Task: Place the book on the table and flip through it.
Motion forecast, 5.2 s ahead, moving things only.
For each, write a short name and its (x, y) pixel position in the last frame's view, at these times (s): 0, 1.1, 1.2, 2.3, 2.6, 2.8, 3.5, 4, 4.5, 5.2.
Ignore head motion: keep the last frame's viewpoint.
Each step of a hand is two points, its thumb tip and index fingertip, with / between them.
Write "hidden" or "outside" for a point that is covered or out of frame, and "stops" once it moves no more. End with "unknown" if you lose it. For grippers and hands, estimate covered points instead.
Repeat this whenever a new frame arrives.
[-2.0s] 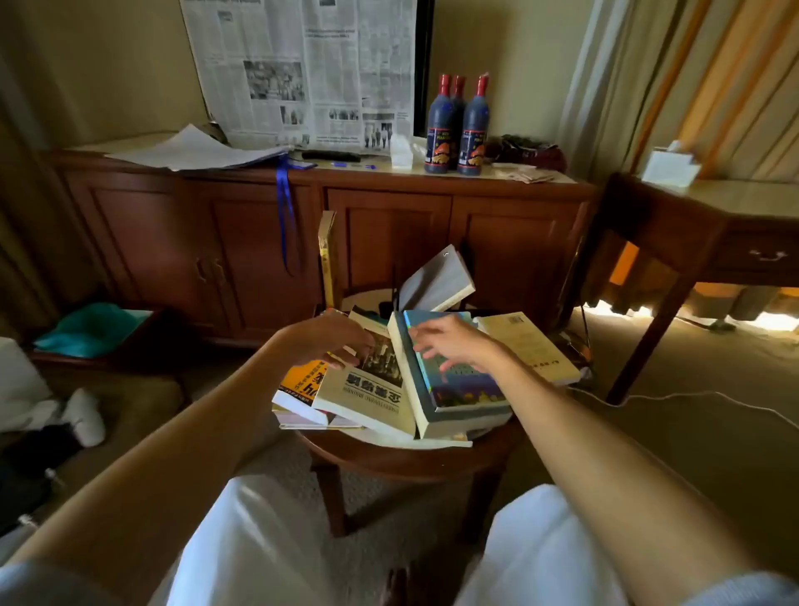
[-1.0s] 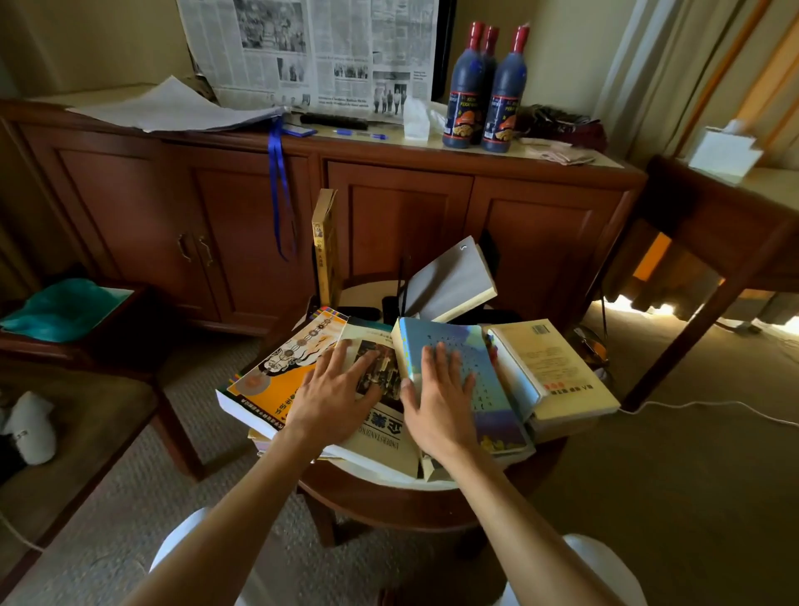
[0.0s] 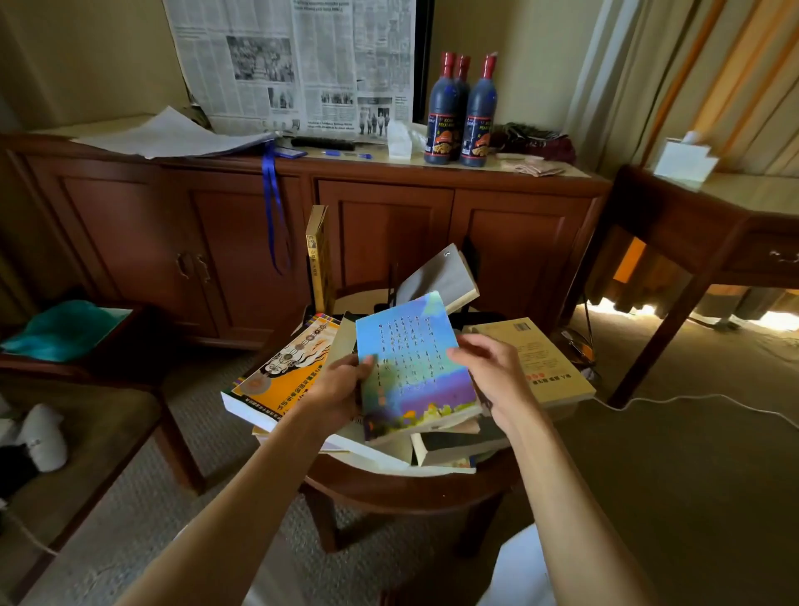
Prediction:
blue paperback book: (416, 367) (400, 373) (399, 376) (416, 372) (414, 372) (415, 371) (406, 371) (415, 373) (416, 375) (409, 376)
left hand: (373, 364)/(380, 363) (387, 345)/(383, 349) (369, 347)/(360, 346) (377, 349)/(390, 331) (375, 348)/(376, 326) (374, 346)/(376, 323) (397, 358)/(395, 342) (400, 366)/(396, 338) (433, 367)/(430, 340) (431, 367)/(422, 332)
right hand: (448, 350)/(449, 343) (419, 365)/(413, 331) (442, 370)/(428, 335) (470, 391)/(461, 363) (464, 389)/(457, 365) (441, 363)/(444, 377) (432, 388)/(455, 344) (416, 393)/(429, 384) (460, 414)/(460, 385) (427, 341)/(422, 326)

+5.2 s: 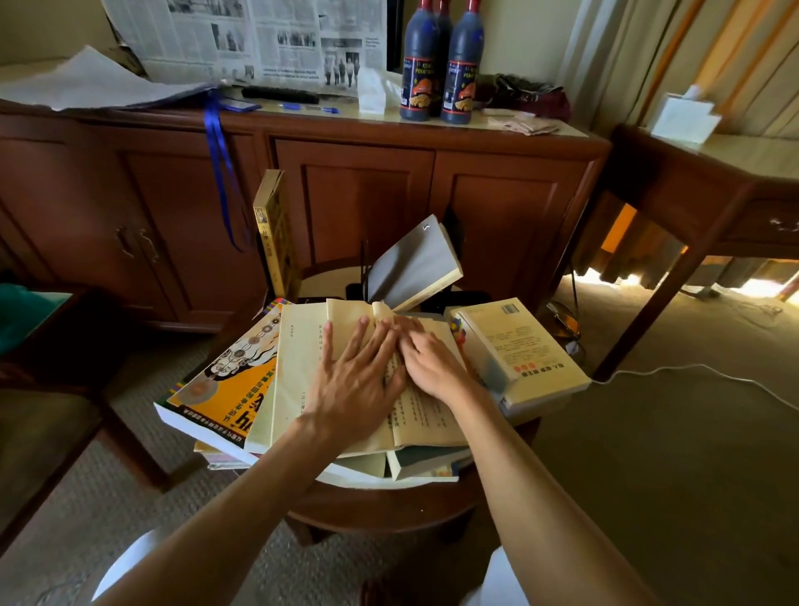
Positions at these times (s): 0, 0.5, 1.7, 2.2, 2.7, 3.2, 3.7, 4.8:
left hand: (406, 365)/(395, 322) (405, 365)/(395, 324) (346, 333)/(337, 313) (411, 364)/(389, 331) (391, 353)/(380, 319) (413, 373)/(398, 327) (412, 370)/(400, 326) (414, 361)/(393, 321)
right hand: (402, 332)/(396, 313) (432, 436)/(422, 402) (433, 432)/(428, 394) (447, 392)/(435, 373) (425, 397)/(439, 380) (419, 398)/(419, 367) (418, 366)/(419, 340) (453, 425)/(442, 397)

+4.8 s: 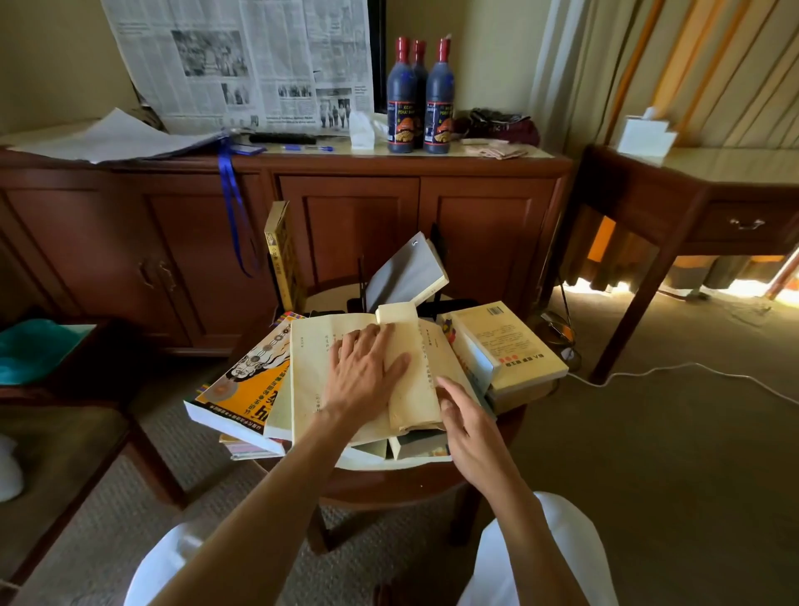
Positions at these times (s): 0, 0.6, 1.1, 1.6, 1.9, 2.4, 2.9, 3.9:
left hand: (406, 353)/(387, 321) (394, 347)/(381, 314) (407, 364)/(395, 325) (407, 362)/(396, 328) (413, 356)/(394, 321) (321, 353)/(283, 334) (339, 314)/(344, 312) (373, 387)/(398, 389)
right hand: (442, 405)/(432, 383) (443, 391)/(451, 385) (419, 387)/(415, 360) (419, 380)/(413, 357) (428, 422)/(430, 414) (435, 378)/(456, 390) (446, 395)/(456, 397) (411, 405)/(383, 391)

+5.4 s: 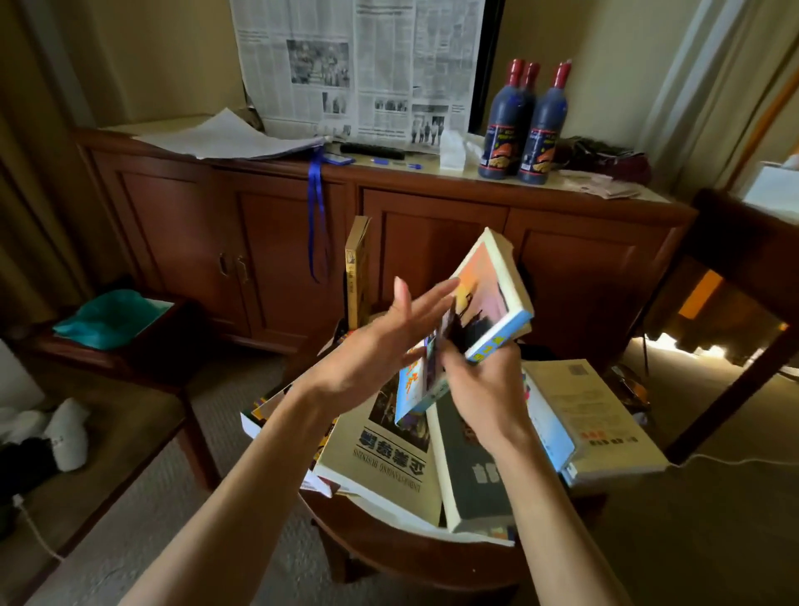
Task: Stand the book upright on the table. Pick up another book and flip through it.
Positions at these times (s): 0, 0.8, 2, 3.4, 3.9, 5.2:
blue paperback book: (472, 319) (376, 272) (374, 283) stops
gray paperback book: (483, 311) (483, 311) (483, 311) (520, 301) (477, 423) (486, 422)
left hand: (413, 286)/(457, 286) (382, 364)/(366, 344) (387, 368)/(379, 335) (432, 340)/(421, 337) (419, 409)/(401, 375) (404, 405)/(411, 355)
right hand: (434, 339)/(446, 323) (363, 300)/(368, 294) (475, 319)/(469, 316) (540, 350)/(541, 342) (536, 454)/(513, 439) (553, 455)/(592, 422)

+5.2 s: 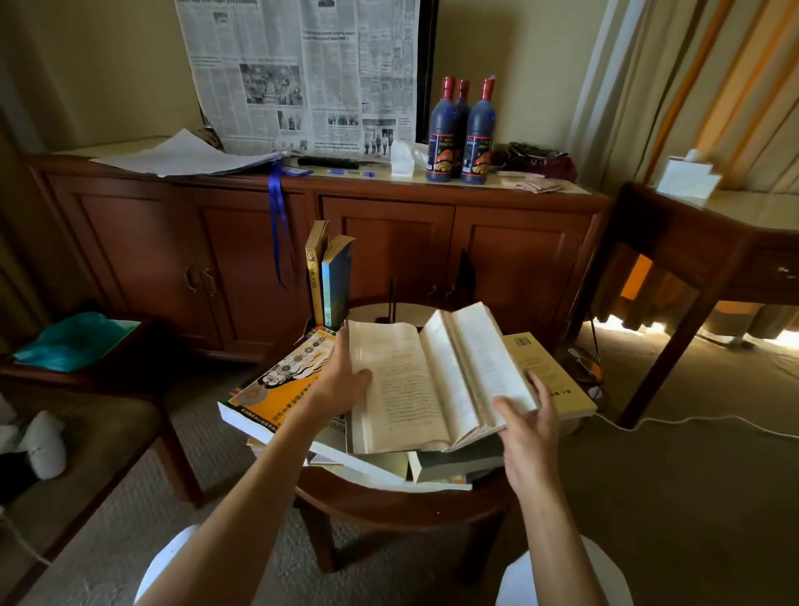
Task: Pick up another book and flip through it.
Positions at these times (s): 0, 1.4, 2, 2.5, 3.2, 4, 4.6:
left hand: (367, 375)/(370, 332) (407, 358)/(397, 333) (420, 367)/(396, 339) (434, 383)/(415, 350) (402, 375)/(392, 335) (386, 381)/(378, 348) (384, 386)/(380, 350)
right hand: (494, 402)/(525, 373) (407, 422)/(416, 396) (439, 404)/(434, 398) (465, 435)/(457, 398) (393, 420)/(443, 367) (393, 366)/(388, 341) (399, 389)/(391, 356)

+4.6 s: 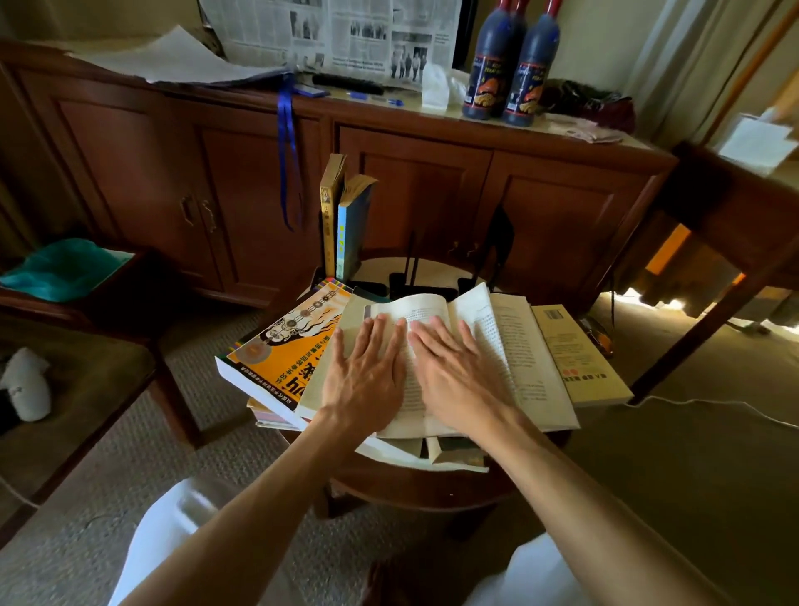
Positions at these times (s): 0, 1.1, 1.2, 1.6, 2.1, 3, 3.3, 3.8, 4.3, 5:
left hand: (403, 355)/(400, 314) (407, 351)/(398, 311) (407, 351)/(398, 311) (418, 351)/(394, 309) (401, 335)/(378, 295) (397, 354)/(392, 313) (395, 356)/(391, 315) (400, 357)/(392, 316) (400, 351)/(392, 312) (421, 346)/(400, 313)
right hand: (420, 361)/(413, 321) (495, 347)/(499, 343) (478, 341)/(479, 340) (427, 381)/(453, 327) (387, 385)/(404, 333) (411, 312)/(412, 280) (428, 390)/(420, 338) (433, 420)/(429, 377) (441, 311)/(451, 280) (436, 363)/(458, 335)

